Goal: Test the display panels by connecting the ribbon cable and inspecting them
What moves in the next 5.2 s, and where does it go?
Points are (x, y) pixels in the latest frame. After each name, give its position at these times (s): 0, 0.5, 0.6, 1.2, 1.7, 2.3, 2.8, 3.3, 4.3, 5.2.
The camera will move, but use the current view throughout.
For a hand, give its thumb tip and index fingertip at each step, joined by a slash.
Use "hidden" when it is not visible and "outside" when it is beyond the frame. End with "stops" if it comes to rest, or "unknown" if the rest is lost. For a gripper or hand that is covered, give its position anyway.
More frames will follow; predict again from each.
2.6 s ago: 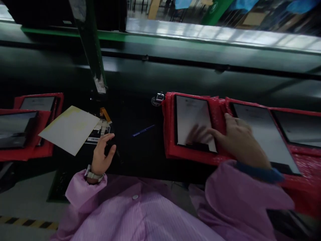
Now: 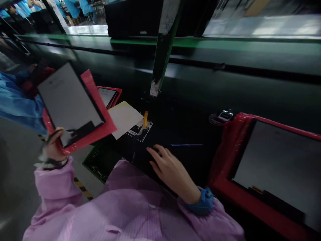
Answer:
display panel on red bubble sleeve: hidden (170, 142) (172, 150) (171, 146) (170, 145) (173, 145) stops
curved black ribbon cable: hidden (155, 140) (156, 146) (159, 148) (156, 148) (151, 148) (148, 157) (158, 150) (172, 145) (145, 133)
right hand: (154, 159)/(149, 148) (191, 151)/(187, 153) (200, 144)/(197, 151) (194, 141)/(193, 136) (184, 144)/(188, 135) (167, 148)/(162, 134) (165, 157)/(152, 140) (159, 153)/(149, 144) (179, 134)/(167, 137) (174, 139)/(170, 136)

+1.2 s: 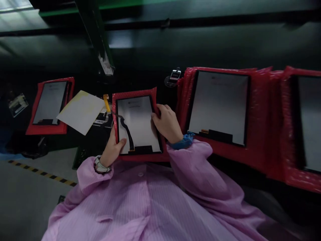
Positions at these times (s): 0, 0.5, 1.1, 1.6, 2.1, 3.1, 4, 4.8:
curved black ribbon cable: (127, 131) (123, 133) (121, 134) (119, 144) (125, 134) (133, 125) (111, 122) (127, 138)
left hand: (126, 137)/(120, 122) (115, 139)/(116, 130) (108, 144)/(114, 137) (108, 153)/(114, 141) (104, 143)/(109, 140) (107, 134)/(112, 135) (110, 103)/(110, 105) (105, 105)/(110, 104)
right hand: (154, 113)/(153, 108) (147, 119)/(149, 109) (133, 129)/(126, 118) (134, 138)/(117, 127) (127, 137)/(116, 132) (134, 113)/(128, 119) (135, 118)/(132, 116) (135, 153)/(135, 151)

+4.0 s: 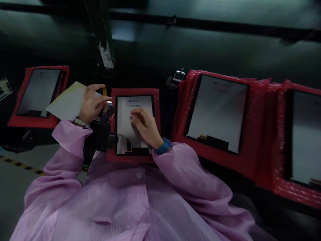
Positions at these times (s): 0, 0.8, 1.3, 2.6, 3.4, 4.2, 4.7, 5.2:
curved black ribbon cable: (107, 119) (122, 137) (127, 132) (117, 109) (129, 108) (122, 122) (126, 124) (128, 125)
left hand: (107, 98)/(107, 100) (102, 100)/(107, 99) (105, 104)/(108, 100) (126, 89)/(128, 89) (124, 98)/(123, 104) (118, 141)/(121, 137) (133, 154)/(127, 150) (132, 154)/(131, 152)
right hand: (134, 117)/(130, 115) (131, 154)/(130, 152) (131, 152)/(132, 152) (117, 116)/(122, 122) (119, 120)/(121, 128) (123, 133)/(129, 129) (126, 135)/(133, 133) (131, 138)/(137, 136)

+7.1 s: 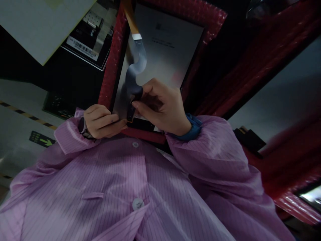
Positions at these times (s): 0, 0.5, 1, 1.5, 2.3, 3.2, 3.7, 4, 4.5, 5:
curved black ribbon cable: (133, 79) (130, 77) (132, 76) (125, 78) (127, 59) (134, 67) (134, 66) (133, 66) (132, 65) (129, 65)
right hand: (131, 104)/(143, 105) (131, 113)/(140, 102) (132, 115)/(141, 101) (129, 110)/(132, 94) (132, 101)/(130, 91) (136, 103)/(138, 99) (136, 103)/(140, 100) (136, 103)/(141, 100) (136, 103)/(140, 100) (133, 105)/(138, 97)

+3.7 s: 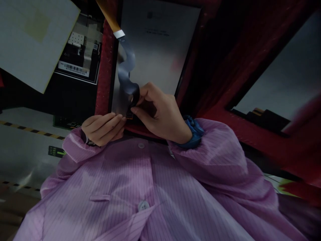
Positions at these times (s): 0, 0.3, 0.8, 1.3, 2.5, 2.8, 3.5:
display panel on red bubble sleeve: (153, 59) (153, 59) (153, 59) (153, 59) (153, 59) (148, 67) (142, 69)
left hand: (120, 127)/(127, 123) (120, 126)/(127, 123) (121, 127)/(123, 121) (123, 127)/(127, 119) (118, 124)/(127, 117) (121, 121)/(126, 112) (116, 121)/(120, 112)
right hand: (136, 109)/(138, 106) (136, 108)/(139, 106) (135, 109)/(139, 106) (133, 111)/(136, 104) (129, 107)/(129, 94) (165, 115)/(167, 101) (155, 112)/(164, 97)

